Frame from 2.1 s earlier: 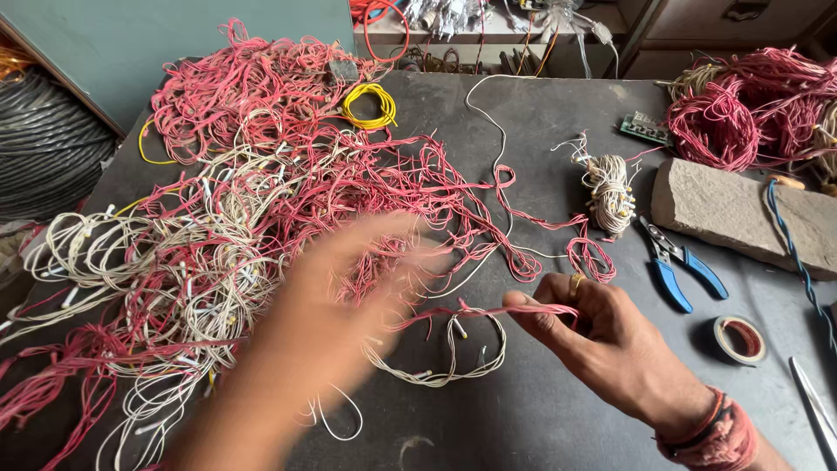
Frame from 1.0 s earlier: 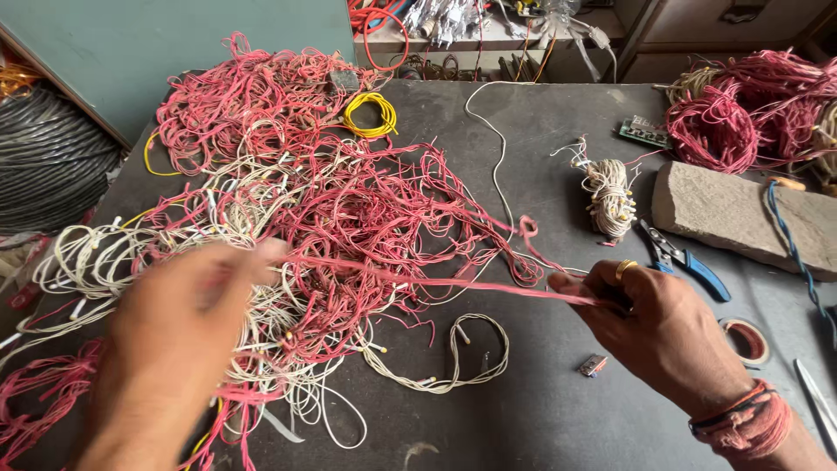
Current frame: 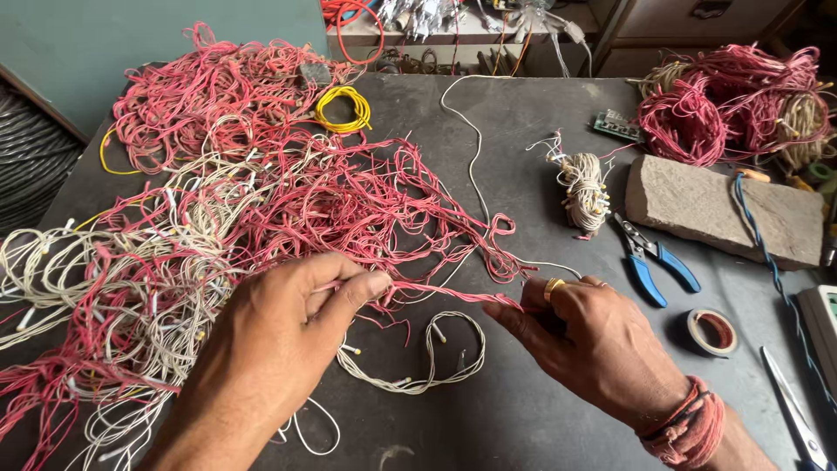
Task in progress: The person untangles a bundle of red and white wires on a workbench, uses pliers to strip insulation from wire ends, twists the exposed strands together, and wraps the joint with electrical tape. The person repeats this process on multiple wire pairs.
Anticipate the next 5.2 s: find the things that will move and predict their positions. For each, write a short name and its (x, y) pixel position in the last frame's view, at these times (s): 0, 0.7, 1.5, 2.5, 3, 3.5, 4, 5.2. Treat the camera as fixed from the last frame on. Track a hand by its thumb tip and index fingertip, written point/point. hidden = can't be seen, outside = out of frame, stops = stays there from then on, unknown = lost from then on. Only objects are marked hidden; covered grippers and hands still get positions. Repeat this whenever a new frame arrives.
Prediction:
bunch of red wire strands: (445, 292) (417, 278) (495, 311) (387, 283) (504, 296) (473, 264) (443, 252) (508, 347)
left hand: (375, 284)/(353, 290) (289, 271)/(283, 267) (491, 332)/(465, 320) (176, 289)/(174, 285) (514, 317)/(472, 254) (387, 268)/(384, 249) (289, 253)/(286, 234) (489, 377)/(476, 396)
right hand: (497, 317)/(547, 326) (511, 305)/(559, 318) (500, 349)/(531, 336) (554, 294)/(588, 305) (540, 299)/(570, 323) (534, 285)/(556, 281) (561, 270)/(595, 286) (519, 310)/(527, 292)

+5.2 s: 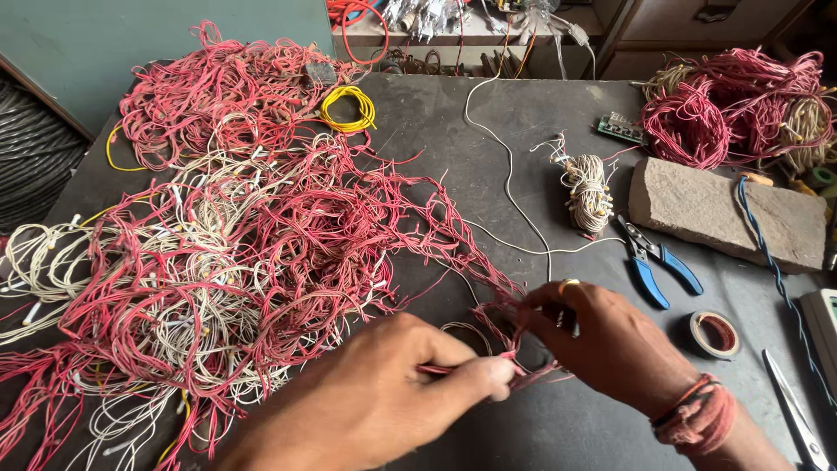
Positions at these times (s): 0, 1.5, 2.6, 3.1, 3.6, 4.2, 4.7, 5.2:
bunch of red wire strands: (510, 347) (448, 313) (465, 310) (461, 313) (456, 306) (440, 297) (438, 292) (483, 309)
left hand: (492, 376)/(479, 395) (355, 281)/(364, 305) (434, 272)/(420, 243) (420, 286)/(384, 299) (367, 274)/(335, 299) (298, 266)/(273, 293) (261, 257)/(240, 275) (447, 273)/(418, 242)
right hand: (521, 311)/(529, 292) (522, 327)/(527, 365) (501, 312)/(493, 332) (496, 342)/(494, 350) (552, 259)/(541, 314) (547, 281)/(555, 314) (551, 275)/(565, 320) (525, 281)/(546, 330)

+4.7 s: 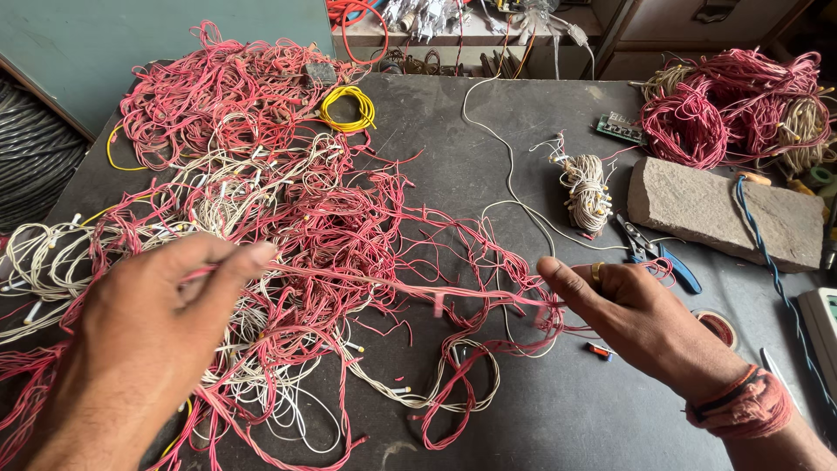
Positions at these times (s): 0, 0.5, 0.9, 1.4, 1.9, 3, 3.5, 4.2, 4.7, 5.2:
bunch of red wire strands: (438, 292) (483, 308) (479, 308) (465, 300) (473, 254) (453, 282) (446, 278) (457, 279) (510, 297) (504, 305)
left hand: (262, 257)/(240, 275) (447, 272)/(418, 241) (437, 274)/(422, 307) (381, 260)/(392, 278) (386, 294)/(358, 317) (348, 340)/(338, 355) (303, 297)/(296, 303) (373, 298)/(346, 274) (512, 320)/(493, 274) (494, 281)/(483, 289)
right hand: (551, 275)/(564, 319) (525, 280)/(545, 329) (583, 227)/(509, 314) (517, 324)/(498, 306) (637, 226)/(601, 224) (562, 245)/(556, 244) (548, 261)/(543, 291) (535, 267)/(548, 308) (510, 281)/(531, 314) (509, 284)/(517, 299)

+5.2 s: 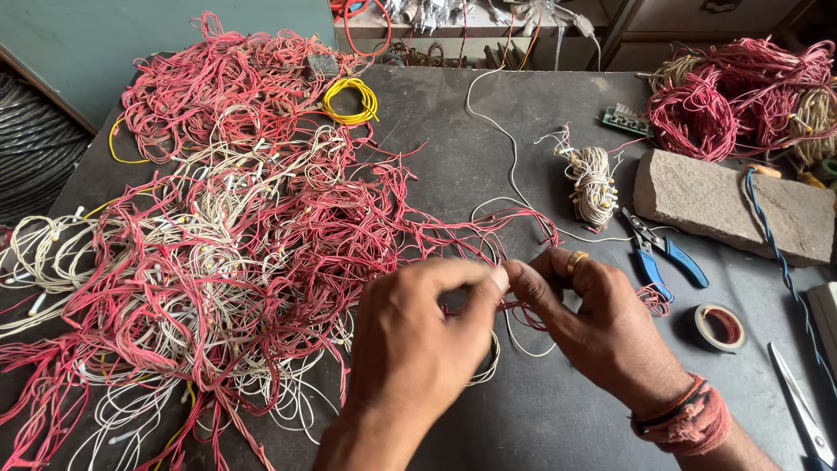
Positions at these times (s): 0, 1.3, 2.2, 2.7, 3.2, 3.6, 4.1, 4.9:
bunch of red wire strands: (507, 298) (484, 280) (439, 257) (456, 292) (492, 298) (483, 312) (471, 270) (472, 273)
left hand: (497, 275)/(486, 282) (440, 293)/(429, 283) (266, 238)/(242, 232) (261, 213)/(211, 167) (478, 280)/(453, 289) (454, 284)/(436, 289) (363, 266)/(351, 279) (371, 292)/(363, 305)
right hand: (513, 278)/(521, 293) (547, 255)/(537, 239) (549, 254)/(567, 316) (527, 292)/(508, 286) (484, 347)/(482, 305) (524, 323)/(487, 326) (599, 211)/(570, 235) (635, 205)/(593, 225)

